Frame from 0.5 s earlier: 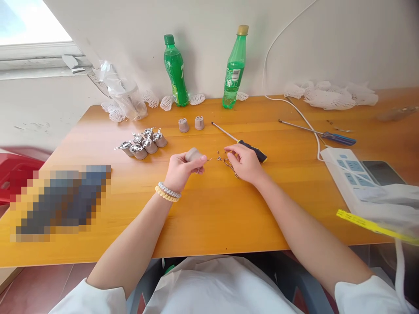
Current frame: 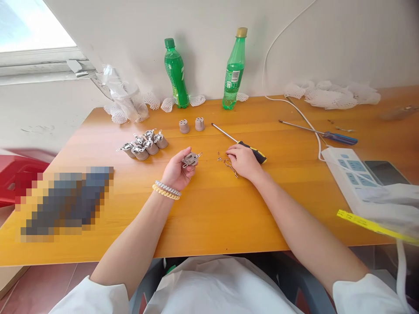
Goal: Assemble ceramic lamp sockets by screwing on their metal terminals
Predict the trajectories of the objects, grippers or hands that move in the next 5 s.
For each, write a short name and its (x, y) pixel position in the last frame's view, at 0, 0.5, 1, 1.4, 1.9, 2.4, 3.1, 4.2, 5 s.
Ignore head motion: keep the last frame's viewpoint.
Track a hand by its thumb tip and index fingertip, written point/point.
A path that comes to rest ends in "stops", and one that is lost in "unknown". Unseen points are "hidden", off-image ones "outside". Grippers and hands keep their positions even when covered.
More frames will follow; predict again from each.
gray ceramic lamp socket with metal terminals: (191, 160) (191, 159) (189, 157) (191, 158) (209, 173) (209, 173) (209, 173) (207, 176) (197, 162)
left hand: (192, 148)/(189, 157) (189, 149)/(189, 157) (186, 147)/(189, 155) (193, 149)/(189, 160) (215, 178)/(210, 178) (215, 180)/(208, 174) (210, 177)/(210, 169) (207, 178)/(214, 170) (210, 166)/(198, 173)
right hand: (230, 154)/(223, 155) (229, 156)/(225, 159) (231, 156)/(230, 161) (231, 154)/(229, 157) (232, 154)/(231, 157) (233, 154)/(229, 155) (231, 155)/(228, 157) (230, 156)/(228, 159) (223, 166)/(220, 164)

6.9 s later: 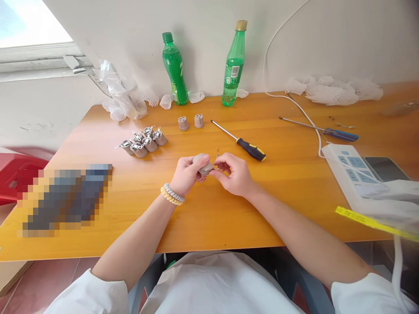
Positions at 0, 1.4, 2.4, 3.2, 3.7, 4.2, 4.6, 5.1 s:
gray ceramic lamp socket with metal terminals: (204, 167) (177, 153) (177, 152) (168, 149) stops
black and yellow screwdriver: (238, 140) (240, 142) (229, 147) (220, 148) stops
left hand: (209, 155)/(204, 171) (175, 141)/(173, 148) (175, 141)/(174, 149) (167, 140)/(168, 150) stops
right hand: (212, 171)/(216, 168) (272, 135)/(269, 137) (255, 143)/(256, 142) (256, 139)/(249, 150) (257, 138)/(250, 147) (259, 137)/(249, 148) (259, 135)/(253, 154) (258, 135)/(254, 149)

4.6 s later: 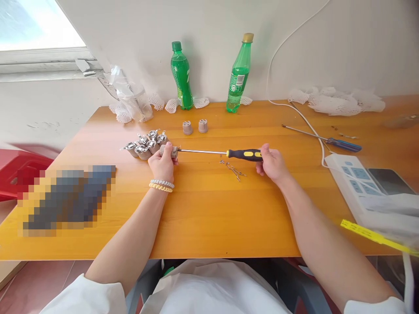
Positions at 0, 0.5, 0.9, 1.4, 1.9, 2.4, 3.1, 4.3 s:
right hand: (263, 143)/(256, 161) (263, 143)/(257, 156) (258, 146)/(256, 154) (259, 146)/(255, 155) (257, 147)/(255, 154) (263, 143)/(254, 156) (256, 148)/(257, 151) (263, 143)/(256, 159)

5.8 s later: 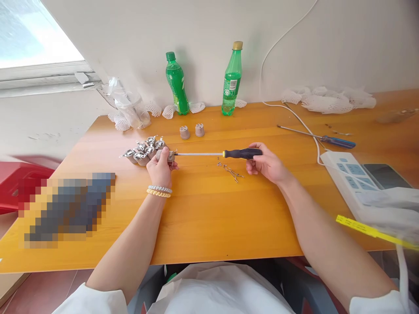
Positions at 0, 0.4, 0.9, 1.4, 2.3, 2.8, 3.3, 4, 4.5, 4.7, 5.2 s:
right hand: (253, 152)/(250, 150) (263, 142)/(250, 154) (257, 146)/(249, 154) (249, 156)/(247, 152) (254, 149)/(249, 152) (255, 147)/(248, 153) (256, 146)/(249, 157) (249, 151)/(252, 150) (252, 148)/(255, 150) (261, 140)/(259, 159) (266, 139)/(262, 158)

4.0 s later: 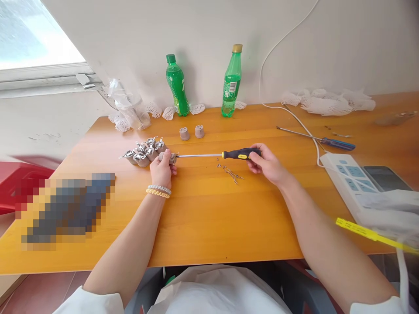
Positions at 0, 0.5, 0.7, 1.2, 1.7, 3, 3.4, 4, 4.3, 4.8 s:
right hand: (249, 153)/(252, 151) (252, 150)/(254, 151) (260, 142)/(259, 160) (265, 140)/(261, 160) (255, 147)/(254, 160) (256, 150)/(252, 149) (256, 147)/(249, 157) (251, 159)/(251, 153) (249, 160)/(249, 152) (248, 160)/(249, 153)

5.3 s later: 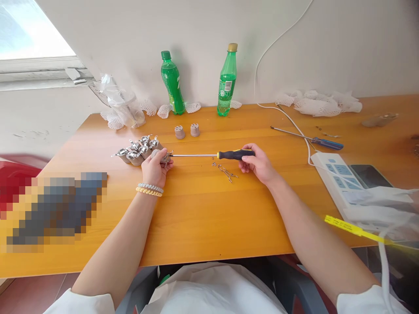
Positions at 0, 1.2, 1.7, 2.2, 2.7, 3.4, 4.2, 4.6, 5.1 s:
right hand: (242, 157)/(245, 151) (243, 158)/(246, 149) (241, 159)/(245, 149) (243, 152)/(243, 157) (241, 155)/(245, 150) (247, 148)/(242, 159) (241, 155)/(242, 153) (242, 152)/(241, 157) (242, 150)/(242, 158)

